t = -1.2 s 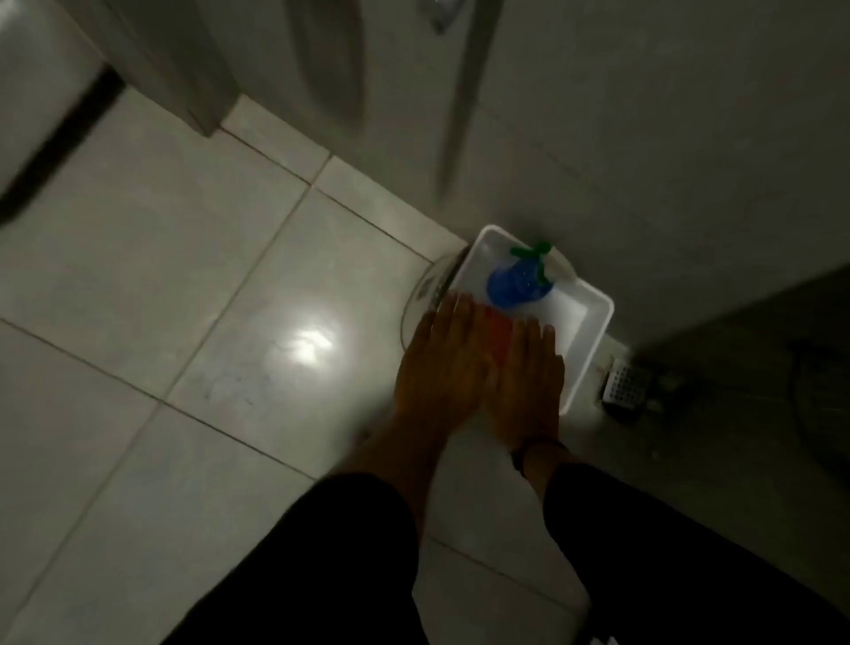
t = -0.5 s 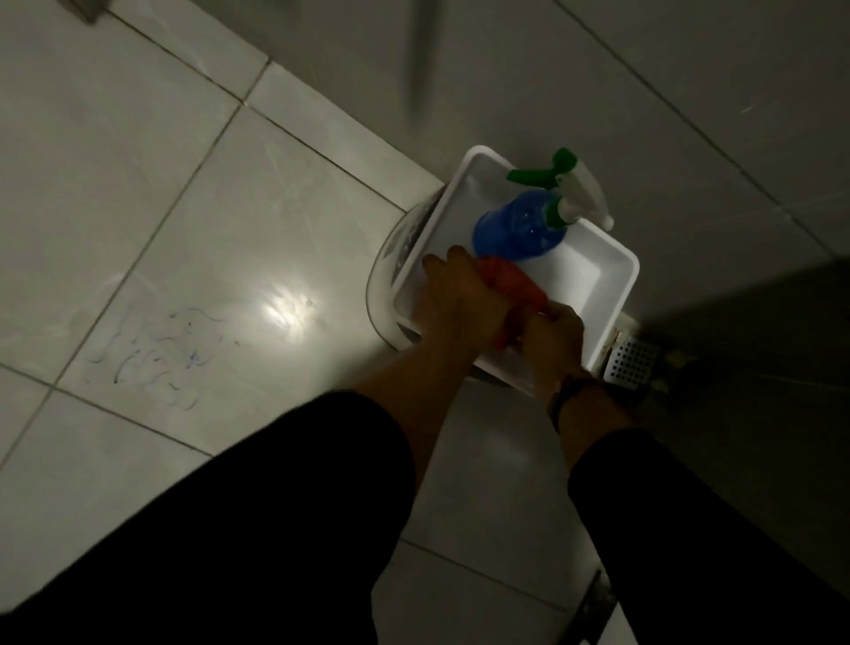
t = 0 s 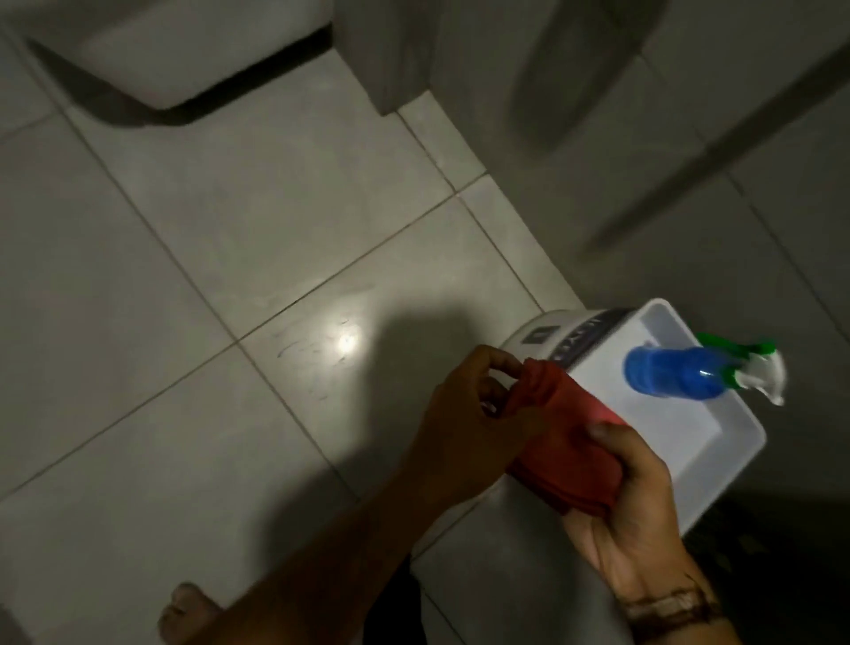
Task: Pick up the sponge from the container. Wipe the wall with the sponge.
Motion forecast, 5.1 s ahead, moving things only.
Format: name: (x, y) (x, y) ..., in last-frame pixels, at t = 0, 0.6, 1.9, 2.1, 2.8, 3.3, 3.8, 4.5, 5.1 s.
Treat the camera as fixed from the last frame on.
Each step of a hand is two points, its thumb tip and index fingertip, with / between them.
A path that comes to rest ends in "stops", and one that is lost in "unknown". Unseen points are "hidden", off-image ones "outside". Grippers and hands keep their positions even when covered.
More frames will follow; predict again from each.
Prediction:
red sponge cloth: (563, 436) (356, 318) (323, 395) (260, 391) (382, 343) (351, 295) (337, 434) (358, 333) (311, 288)
left hand: (540, 415)/(531, 380) (241, 409)/(211, 389) (238, 407)/(212, 379) stops
right hand: (587, 428)/(557, 388) (356, 322)/(359, 320) (316, 400)/(324, 367) (268, 419)/(264, 386) (372, 350)/(398, 326) (331, 297)/(356, 271) (342, 453)/(329, 414) (349, 348)/(368, 320) (302, 305)/(317, 274)

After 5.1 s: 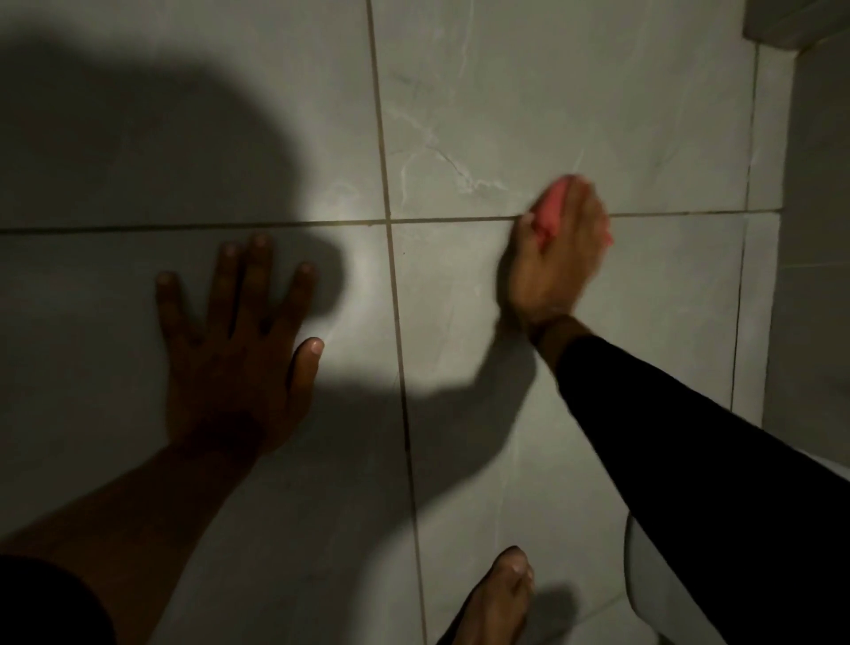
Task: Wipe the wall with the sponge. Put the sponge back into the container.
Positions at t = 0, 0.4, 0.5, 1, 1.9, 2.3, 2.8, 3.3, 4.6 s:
red sponge cloth: (566, 215) (579, 241) (504, 248) (405, 422) (602, 328) (475, 457) (424, 377) outside outside
left hand: (307, 339)/(294, 264) (306, 338)/(293, 265) (306, 341)/(293, 266) (305, 341)/(290, 265) (301, 339)/(290, 265) (305, 341)/(296, 267) (306, 343)/(292, 266) outside outside
right hand: (516, 230)/(564, 196) (529, 249)/(572, 218) (471, 262)/(520, 218) (396, 436)/(409, 379) (577, 329)/(620, 313) (447, 471)/(466, 416) (381, 403)/(422, 343) outside outside

